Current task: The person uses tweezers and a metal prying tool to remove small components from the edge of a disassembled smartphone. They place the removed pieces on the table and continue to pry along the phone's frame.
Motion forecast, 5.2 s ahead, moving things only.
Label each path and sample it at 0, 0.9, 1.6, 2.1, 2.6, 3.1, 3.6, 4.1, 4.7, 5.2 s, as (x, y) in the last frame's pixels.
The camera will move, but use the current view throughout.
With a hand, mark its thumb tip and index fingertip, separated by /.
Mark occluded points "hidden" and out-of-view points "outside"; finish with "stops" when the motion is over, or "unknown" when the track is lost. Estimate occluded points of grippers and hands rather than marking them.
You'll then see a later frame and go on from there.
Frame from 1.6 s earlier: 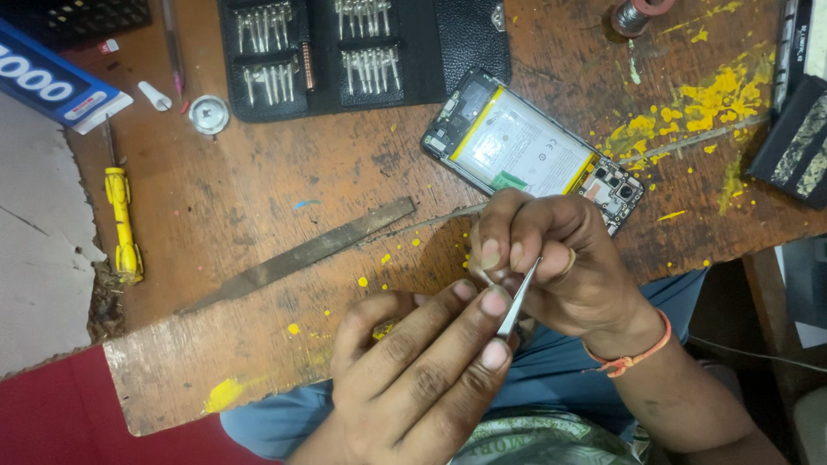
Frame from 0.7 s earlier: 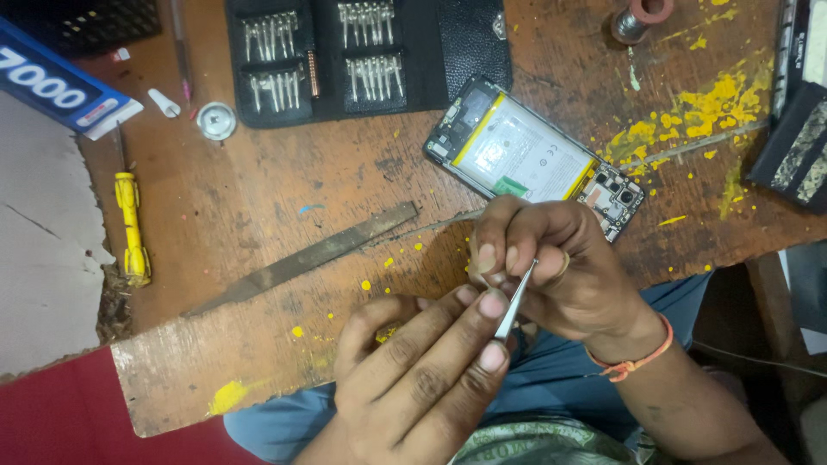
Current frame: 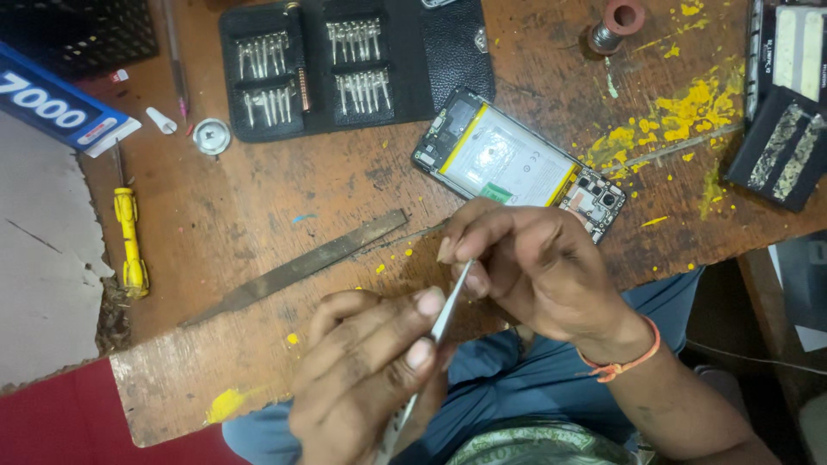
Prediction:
metal tweezers: (424, 362) (316, 331) (335, 319) (343, 314) (344, 308) (344, 310) (353, 307) (352, 310) (342, 315) (338, 322)
disassembled smartphone: (517, 168) (517, 168) (502, 160) (514, 144) (515, 138) (528, 138) stops
left hand: (454, 339)/(422, 344) (375, 291)/(363, 296) (386, 287)/(375, 287) (393, 285)/(378, 285) (394, 281)/(376, 288) (399, 278)/(378, 284) (409, 272)/(386, 273) (411, 275)/(385, 282) (397, 277)/(376, 288) (391, 285)/(374, 275)
right hand: (549, 235)/(471, 262) (560, 272)/(602, 210) (539, 257)/(562, 191) (565, 208)/(578, 156) (575, 199)/(582, 161) (519, 274)/(527, 241) (444, 326)/(446, 255) (443, 327)/(448, 256) (444, 331)/(445, 256) (454, 321)/(458, 260)

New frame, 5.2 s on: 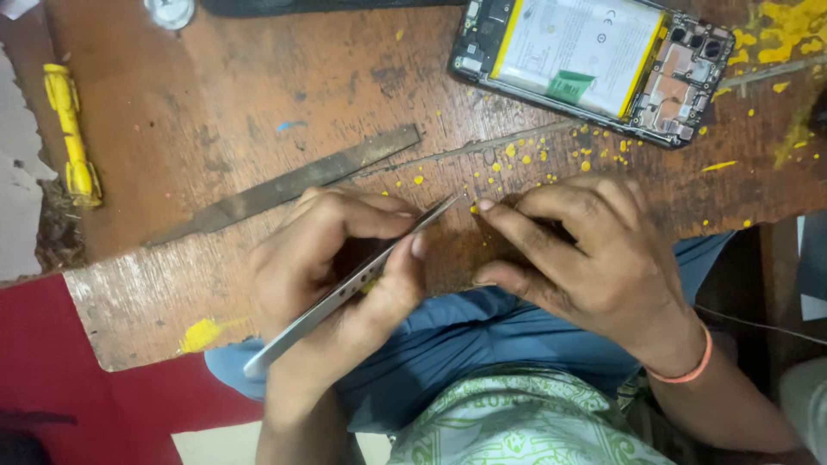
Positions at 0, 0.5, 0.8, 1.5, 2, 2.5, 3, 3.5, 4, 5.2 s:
metal tweezers: (349, 285) (385, 215) (397, 204) (350, 289) stops
disassembled smartphone: (589, 58) (589, 58) (614, 44) (605, 70) (602, 61) (599, 66) (638, 75) (632, 92) (615, 91) (630, 98)
left hand: (415, 240)/(395, 224) (390, 225)/(397, 194) (377, 222)/(403, 175) (540, 206)/(566, 142) (598, 169)/(615, 110) (558, 147)/(625, 5) (578, 119)/(636, 43) (629, 158)/(679, 61) (671, 160)/(696, 98) (574, 131)/(585, 70)
right hand: (479, 285)/(492, 212) (680, 174)/(777, 100) (667, 171)/(793, 29) (687, 170)/(772, 47) (673, 174)/(763, 53) (685, 171)/(769, 60) (734, 169)/(819, 42) (705, 154)/(752, 95) (711, 157)/(768, 93) (727, 152)/(750, 117)

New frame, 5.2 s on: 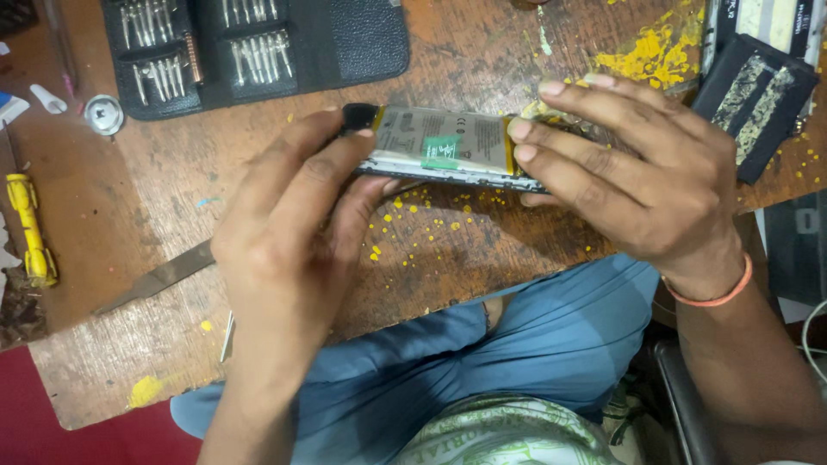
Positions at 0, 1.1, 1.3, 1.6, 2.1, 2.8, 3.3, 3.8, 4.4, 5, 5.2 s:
disassembled smartphone: (463, 146) (453, 120) (440, 132) (444, 141) (450, 152) (441, 143) stops
left hand: (384, 179)/(360, 136) (361, 194)/(305, 99) (350, 184)/(294, 106) (349, 187)/(307, 121) (356, 179)/(333, 121) (452, 195)/(451, 119) (447, 196)/(440, 133) (476, 174)/(462, 119) (462, 192)/(445, 138) (477, 186)/(456, 124) (481, 173)/(464, 119)
right hand: (528, 175)/(524, 146) (542, 180)/(636, 63) (537, 201)/(584, 47) (512, 144)/(537, 110) (499, 158)/(532, 112) (489, 157)/(516, 124) (492, 154)/(514, 126) (495, 152)/(513, 124) stops

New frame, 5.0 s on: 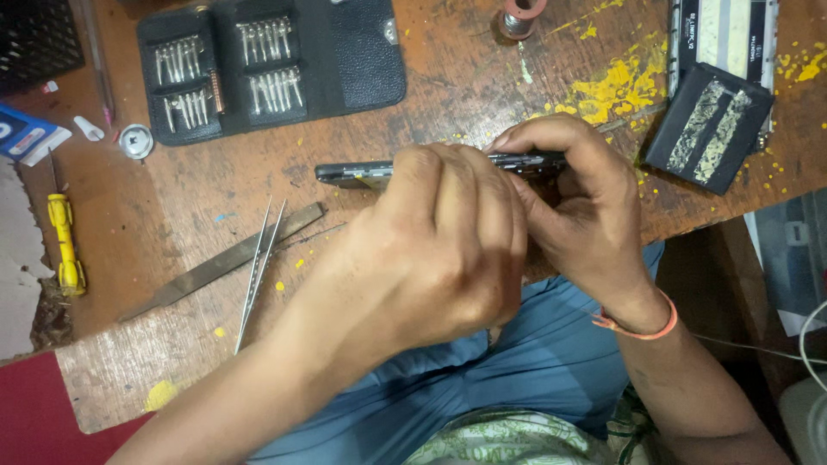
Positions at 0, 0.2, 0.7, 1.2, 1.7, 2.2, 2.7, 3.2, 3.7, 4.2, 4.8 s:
disassembled smartphone: (442, 168) (442, 171) (442, 170) (457, 167) (452, 172) (438, 174) (438, 179) (455, 182) (454, 182) (453, 188) (463, 180)
left hand: (477, 213)/(458, 159) (481, 201)/(465, 155) (472, 192)/(464, 155) (464, 200)/(477, 141) (465, 210)/(470, 150) (471, 196)/(462, 157) (465, 188)/(466, 166) (468, 218)/(459, 170) (463, 204)/(463, 172) (470, 221)/(471, 195) (470, 214)/(474, 183)
right hand: (499, 180)/(511, 152) (498, 179)/(511, 153) (500, 180)/(513, 153) (499, 182)/(517, 157) (497, 184)/(514, 159) (493, 185)/(511, 161) (488, 191)/(505, 157) (486, 193)/(499, 171) (484, 190)/(498, 171) (490, 194)/(502, 183) (488, 195)/(503, 183)

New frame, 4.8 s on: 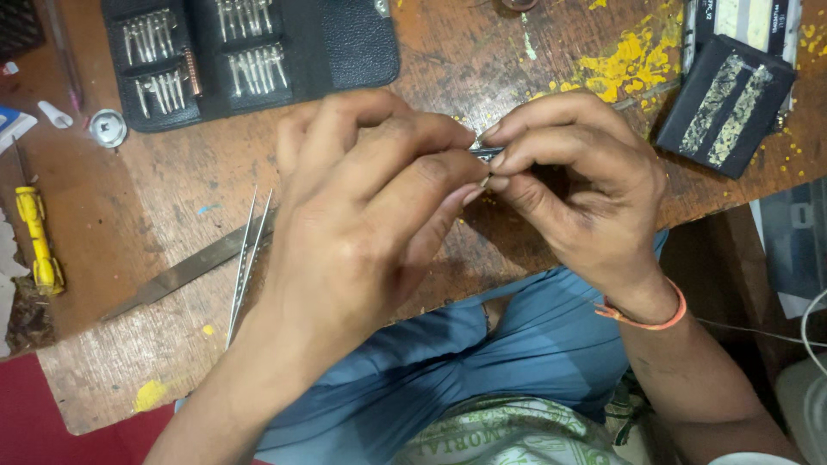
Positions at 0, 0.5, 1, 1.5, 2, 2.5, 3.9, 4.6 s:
disassembled smartphone: (459, 159) (456, 164) (457, 164) (457, 168) (464, 170) (460, 167) (435, 178) (445, 171)
left hand: (468, 196)/(472, 162) (481, 212)/(480, 173) (468, 218)/(476, 179) (478, 206)/(479, 186) (478, 208)/(478, 191) (471, 227)/(464, 214) (149, 213)/(132, 220) (366, 240)/(340, 149)
right hand: (486, 175)/(502, 161) (486, 175)/(503, 160) (486, 176)/(501, 162) (491, 179)/(503, 166) (488, 183)/(501, 167) (493, 185)/(506, 170) (488, 188)/(502, 169) (507, 174)/(519, 168)

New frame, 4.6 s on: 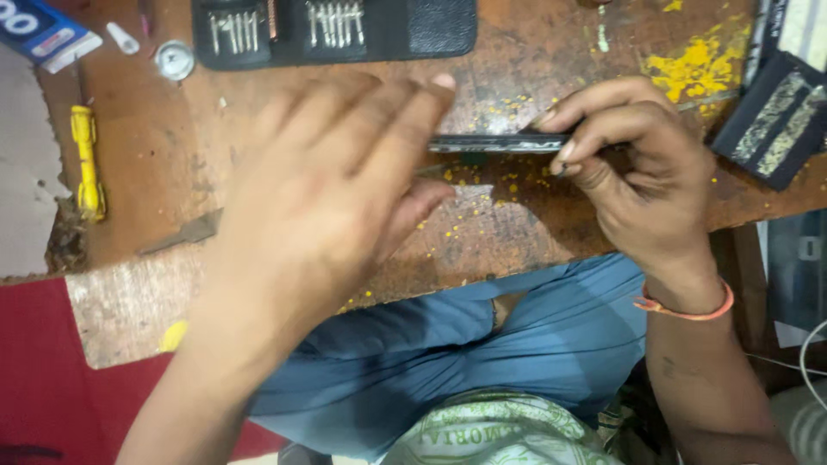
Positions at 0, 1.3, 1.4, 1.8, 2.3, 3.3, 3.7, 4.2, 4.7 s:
disassembled smartphone: (498, 143) (516, 100) (515, 97) (493, 114) (516, 93) (488, 122) (485, 128) (478, 128) (475, 123)
left hand: (422, 191)/(422, 92) (432, 128)/(453, 93) (432, 127)/(453, 93) (433, 117)/(452, 81) (526, 151)/(533, 65) (533, 198)/(523, 207) (518, 214)/(512, 221) (508, 213)/(501, 227) (483, 219)/(479, 234)
right hand: (560, 153)/(572, 149) (552, 182)/(592, 158) (542, 176)/(596, 160) (565, 138)/(619, 98) (571, 125)/(594, 93) (566, 158)/(564, 139) (567, 179)/(551, 156) (554, 191)/(532, 152) (549, 193)/(529, 164)

